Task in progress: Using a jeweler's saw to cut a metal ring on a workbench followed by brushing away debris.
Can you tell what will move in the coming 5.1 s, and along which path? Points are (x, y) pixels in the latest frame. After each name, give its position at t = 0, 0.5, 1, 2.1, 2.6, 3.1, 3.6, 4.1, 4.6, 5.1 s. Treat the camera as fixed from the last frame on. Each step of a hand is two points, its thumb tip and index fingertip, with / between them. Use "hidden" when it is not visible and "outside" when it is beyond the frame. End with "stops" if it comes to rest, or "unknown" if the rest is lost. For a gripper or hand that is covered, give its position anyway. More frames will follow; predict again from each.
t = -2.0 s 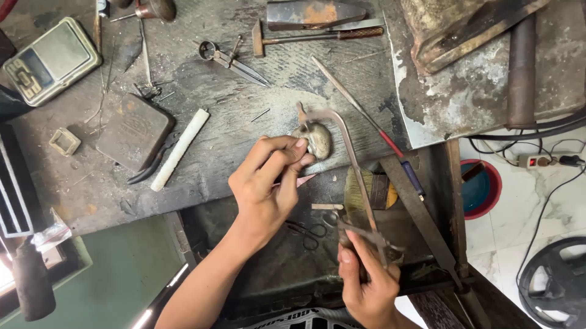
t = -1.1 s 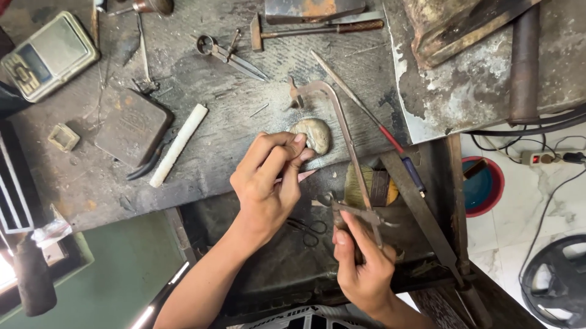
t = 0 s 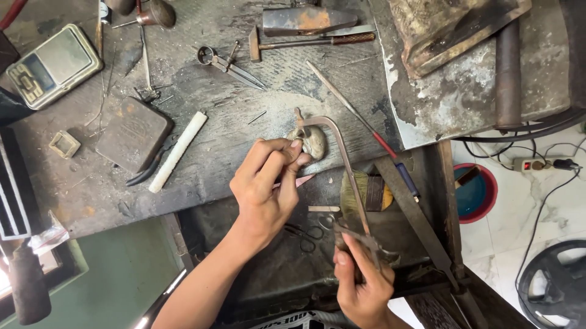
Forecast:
jeweler's saw: (351, 174) (437, 180) (426, 175) (413, 165) (412, 167) (404, 166) (373, 178) (325, 186) (330, 182) (363, 166)
small silver ring: (302, 149) (300, 146) (299, 149) (289, 154) (264, 158) (264, 158) (264, 158) (264, 158) (264, 158) (256, 150)
white wax stick: (178, 152) (178, 152) (178, 152) (178, 152) (178, 152) (179, 151) (215, 171) (291, 210) (205, 160) (187, 205)
left hand: (299, 150)/(295, 158) (300, 150)/(295, 148) (293, 157)/(287, 140) (282, 164)/(269, 143) (248, 173)/(239, 171) (183, 153)/(171, 134) (211, 178)/(205, 160) (284, 217)/(293, 205) (204, 161)/(194, 146) (263, 158)/(251, 137)
right hand: (342, 254)/(346, 235) (365, 237)/(379, 221) (363, 233)/(376, 218) (360, 234)/(371, 216) (358, 235)/(371, 218) (355, 237)/(365, 220) (341, 244)/(352, 232) (330, 249)/(335, 237) (328, 246)/(335, 230) (338, 241)/(348, 223)

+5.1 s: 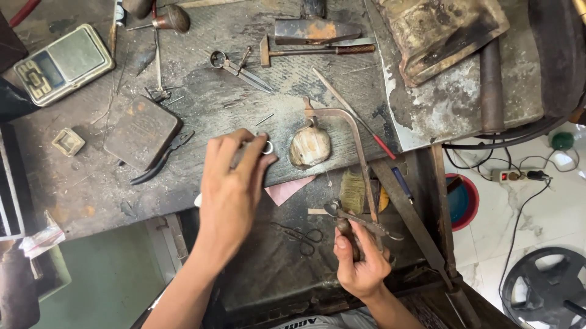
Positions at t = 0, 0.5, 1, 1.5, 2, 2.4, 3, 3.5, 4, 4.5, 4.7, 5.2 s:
jeweler's saw: (363, 166) (367, 165) (388, 164) (347, 126) (343, 124) (342, 124) (340, 124) (341, 124) (344, 135) (354, 154) (346, 141) (354, 154)
small silver ring: (266, 147) (265, 148) (288, 146) (312, 145) (310, 142) stops
white wax stick: (199, 200) (199, 124) (192, 159) stops
left hand: (272, 155)/(262, 135) (194, 140)/(208, 118) (309, 152)/(317, 141) (308, 148)/(311, 140) (311, 146)/(309, 140) (308, 145)/(309, 143) (306, 148)/(307, 140) (304, 146)/(304, 146) stops
right hand: (340, 239)/(350, 221) (340, 239)/(352, 222) (346, 238)/(367, 215) (345, 216)/(348, 194) (339, 212)/(342, 193) (338, 211)/(341, 192) (337, 211)/(339, 193) (335, 211)/(337, 193) (338, 222)/(340, 204) (352, 239)/(353, 220) (345, 230)/(347, 208) (354, 242)/(356, 221)

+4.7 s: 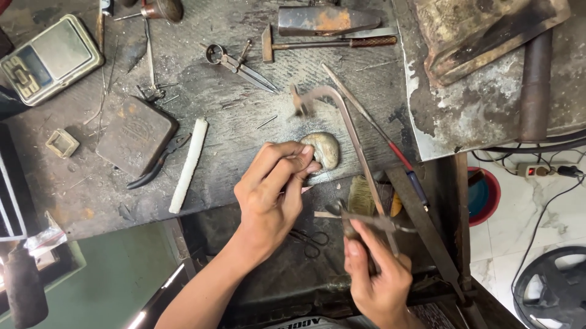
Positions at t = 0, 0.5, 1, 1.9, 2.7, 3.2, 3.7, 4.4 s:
jeweler's saw: (358, 149) (366, 164) (360, 149) (367, 160) (363, 147) (368, 160) (363, 148) (365, 157)
right hand: (351, 248)/(355, 225) (361, 262)/(364, 237) (356, 249)/(358, 223) (364, 262)/(367, 237) (358, 251)/(359, 225) (366, 262)/(367, 235) (357, 254)/(359, 226) (360, 260)/(362, 234)

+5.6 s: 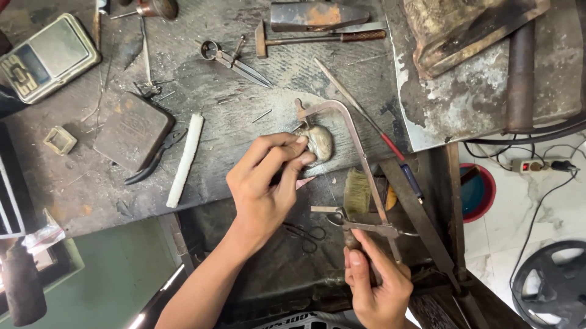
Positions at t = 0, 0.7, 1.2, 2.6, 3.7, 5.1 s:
jeweler's saw: (363, 161) (359, 161) (355, 147) (355, 150) (361, 170) (358, 162)
left hand: (304, 148)/(303, 149) (304, 149)/(301, 153) (304, 149)/(300, 153) (303, 148)/(298, 162) stops
right hand: (354, 256)/(356, 231) (352, 257)/(353, 234) (347, 244)/(350, 221) (343, 241)/(345, 219) (353, 261)/(356, 238) (344, 254)/(346, 231)

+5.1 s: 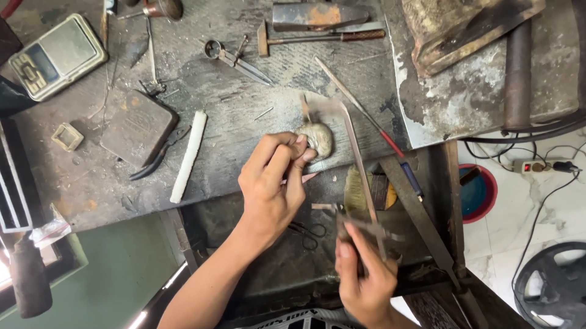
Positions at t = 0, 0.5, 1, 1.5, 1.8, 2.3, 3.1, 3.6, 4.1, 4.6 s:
jeweler's saw: (358, 159) (358, 164) (359, 159) (357, 156) (359, 168) (354, 161) (390, 172) (372, 133) (381, 124) (391, 137)
left hand: (301, 145)/(301, 155) (300, 149)/(308, 144) (298, 147)/(304, 147) (300, 147)/(303, 149) (300, 147)/(303, 150) (301, 147)/(303, 151) (304, 148)/(303, 149) (319, 156)/(309, 144) (301, 150)/(299, 134) (298, 164)/(303, 137)
right hand: (345, 249)/(347, 227) (347, 248)/(350, 229) (355, 255)/(358, 232) (348, 251)/(350, 229) (347, 257)/(350, 234) (339, 248)/(343, 228) (352, 252)/(359, 234) (351, 224)/(358, 203) (350, 217)/(358, 194) (352, 223)/(362, 203)

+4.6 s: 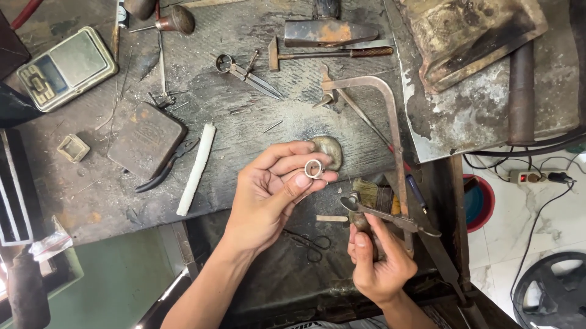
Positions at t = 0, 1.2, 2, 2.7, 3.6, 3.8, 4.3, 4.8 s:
jeweler's saw: (397, 151) (382, 143) (379, 139) (359, 136) (355, 148) (358, 161) stops
small silver ring: (313, 169) (319, 158) (320, 154) (324, 158) (318, 158) stops
left hand: (309, 179)/(313, 151) (320, 163)/(320, 156) (321, 160)/(316, 152) (322, 160)/(323, 156) (314, 158)/(318, 159) stops
right hand: (360, 236)/(370, 216) (357, 233)/(364, 211) (361, 233)/(365, 212) (354, 230)/(356, 207) (352, 239)/(353, 216) (356, 251)/(358, 229) stops

